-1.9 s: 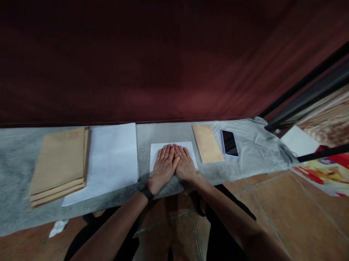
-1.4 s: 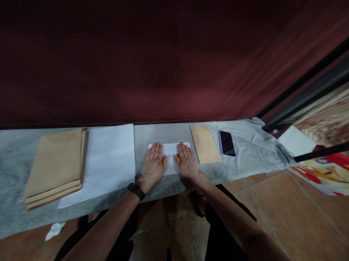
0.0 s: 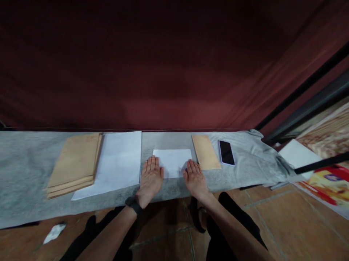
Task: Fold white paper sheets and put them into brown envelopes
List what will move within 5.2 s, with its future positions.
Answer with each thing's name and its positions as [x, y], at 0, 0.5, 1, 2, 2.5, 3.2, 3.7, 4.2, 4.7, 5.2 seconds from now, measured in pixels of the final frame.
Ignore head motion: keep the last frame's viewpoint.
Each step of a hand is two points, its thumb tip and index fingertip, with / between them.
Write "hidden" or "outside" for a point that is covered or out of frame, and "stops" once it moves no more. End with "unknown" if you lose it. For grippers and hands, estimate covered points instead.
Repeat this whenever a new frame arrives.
folded white paper sheet: [172, 163] [172, 163] [172, 163] [171, 164] [170, 157] stops
left hand: [162, 169]/[158, 158] [167, 165]/[167, 155] [162, 164]/[159, 154] [160, 175]/[168, 168] [165, 179]/[171, 164] [159, 169]/[161, 166] [157, 162]/[156, 165] [157, 170]/[159, 171] [155, 160]/[154, 165] [155, 159]/[154, 161]
right hand: [184, 171]/[187, 162] [171, 161]/[171, 153] [180, 159]/[183, 151] [186, 156]/[184, 156] [184, 158]/[184, 160] [183, 165]/[179, 167] [182, 161]/[180, 163] [182, 166]/[179, 168] [181, 158]/[181, 163] [181, 158]/[182, 156]

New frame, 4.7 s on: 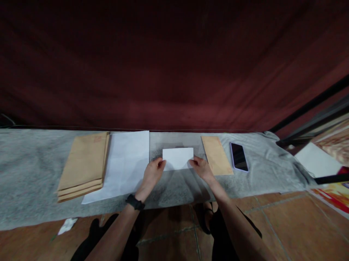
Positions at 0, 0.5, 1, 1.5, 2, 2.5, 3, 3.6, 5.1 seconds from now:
left hand: [164, 162]/[163, 168] [164, 162]/[163, 163] [163, 160]/[163, 162] [163, 160]/[162, 161] [163, 160]/[162, 162] [163, 161]/[160, 159] [180, 167]/[175, 156] [171, 167]/[166, 156] [172, 164]/[169, 153]
right hand: [190, 161]/[191, 166] [191, 161]/[192, 158] [190, 160]/[190, 155] [175, 165]/[176, 155] [175, 165]/[176, 155] [176, 165]/[176, 154] [177, 166]/[177, 155] [184, 163]/[185, 153] [181, 161]/[183, 151]

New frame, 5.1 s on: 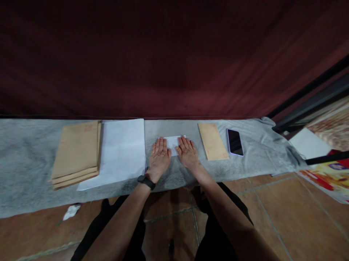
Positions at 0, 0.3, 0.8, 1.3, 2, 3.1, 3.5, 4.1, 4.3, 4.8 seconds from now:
left hand: [168, 151]/[165, 141] [164, 150]/[159, 141] [162, 151]/[160, 141] [166, 149]/[163, 141] [165, 152]/[156, 136] [176, 162]/[176, 149] [167, 155]/[165, 144] [169, 156]/[170, 147] [182, 158]/[179, 146] [174, 157]/[170, 145]
right hand: [177, 148]/[179, 139] [181, 147]/[185, 138] [181, 152]/[183, 141] [176, 157]/[175, 145] [190, 146]/[190, 142] [176, 157]/[176, 148] [180, 155]/[181, 145] [176, 158]/[174, 148] [179, 161]/[175, 149] [181, 156]/[183, 145]

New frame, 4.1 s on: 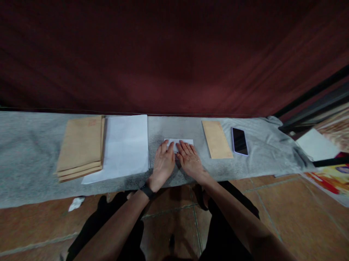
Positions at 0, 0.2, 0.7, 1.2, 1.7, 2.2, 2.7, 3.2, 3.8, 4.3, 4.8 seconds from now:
left hand: [172, 153]/[174, 144] [185, 155]/[182, 144] [177, 154]/[173, 142] [172, 153]/[168, 142] [175, 156]/[174, 143] [184, 170]/[183, 158] [188, 175]/[188, 163] [186, 172]/[186, 160] [178, 156]/[179, 144] [178, 150]/[174, 139] [172, 151]/[166, 139]
right hand: [179, 156]/[178, 146] [182, 158]/[178, 147] [184, 154]/[186, 143] [187, 153]/[192, 142] [184, 154]/[184, 143] [180, 155]/[178, 145] [180, 148]/[180, 140] [183, 145]/[186, 135] [183, 158]/[181, 147] [186, 157]/[189, 146] [190, 156]/[193, 145]

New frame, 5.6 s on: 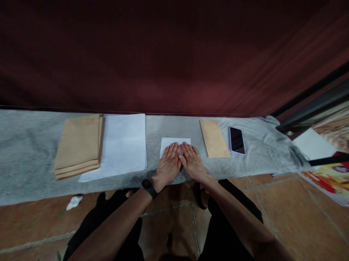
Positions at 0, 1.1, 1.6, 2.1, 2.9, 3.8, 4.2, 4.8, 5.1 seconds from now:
left hand: [178, 159]/[180, 147] [170, 155]/[165, 144] [178, 160]/[179, 148] [178, 158]/[175, 146] unknown
right hand: [180, 157]/[181, 146] [190, 154]/[189, 144] [183, 152]/[182, 144] [181, 152]/[182, 142] [188, 150]/[189, 141] [190, 146]/[187, 146] [190, 146]/[188, 144] [185, 147]/[186, 137] [178, 153]/[179, 143]

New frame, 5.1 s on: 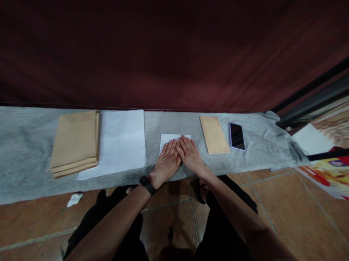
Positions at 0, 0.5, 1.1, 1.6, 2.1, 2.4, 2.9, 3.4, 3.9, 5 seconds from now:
left hand: [178, 157]/[179, 145] [170, 150]/[165, 139] [167, 155]/[172, 149] [165, 139]/[164, 138] [164, 145]/[158, 132] [164, 147]/[161, 135] [165, 146]/[165, 140] [164, 147]/[164, 141] [163, 147]/[163, 141] [174, 152]/[174, 141]
right hand: [178, 149]/[179, 140] [185, 148]/[188, 137] [183, 154]/[185, 140] [190, 140]/[188, 144] [189, 143]/[189, 139] [188, 144]/[190, 136] [188, 145]/[189, 138] [189, 145]/[187, 140] [190, 147]/[186, 140] [178, 152]/[175, 143]

